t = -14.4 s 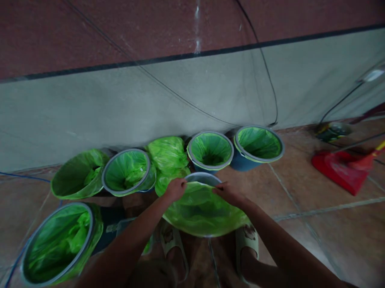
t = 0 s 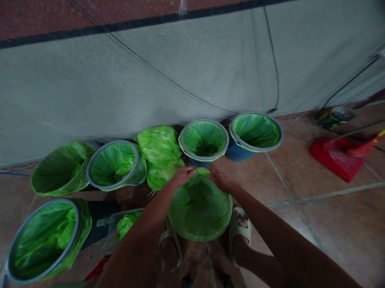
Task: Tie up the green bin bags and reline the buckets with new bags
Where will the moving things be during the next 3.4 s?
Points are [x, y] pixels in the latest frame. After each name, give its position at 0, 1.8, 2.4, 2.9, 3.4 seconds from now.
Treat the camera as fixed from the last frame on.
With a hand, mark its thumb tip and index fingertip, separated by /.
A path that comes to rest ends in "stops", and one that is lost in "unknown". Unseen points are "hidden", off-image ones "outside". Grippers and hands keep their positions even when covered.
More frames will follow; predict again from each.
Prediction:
left hand: [195, 171]/[197, 173] [187, 178]/[182, 165] [189, 175]/[193, 170] [189, 174]/[191, 168] [193, 178]/[196, 166]

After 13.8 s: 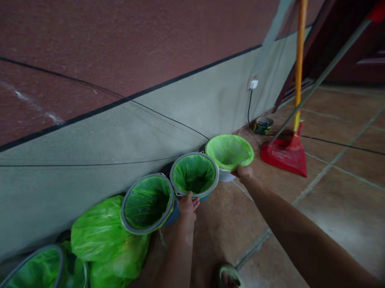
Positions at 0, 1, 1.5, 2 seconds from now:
right hand: [236, 164]/[237, 163] [201, 195]/[202, 194] [197, 191]/[199, 194] [230, 166]/[228, 168]

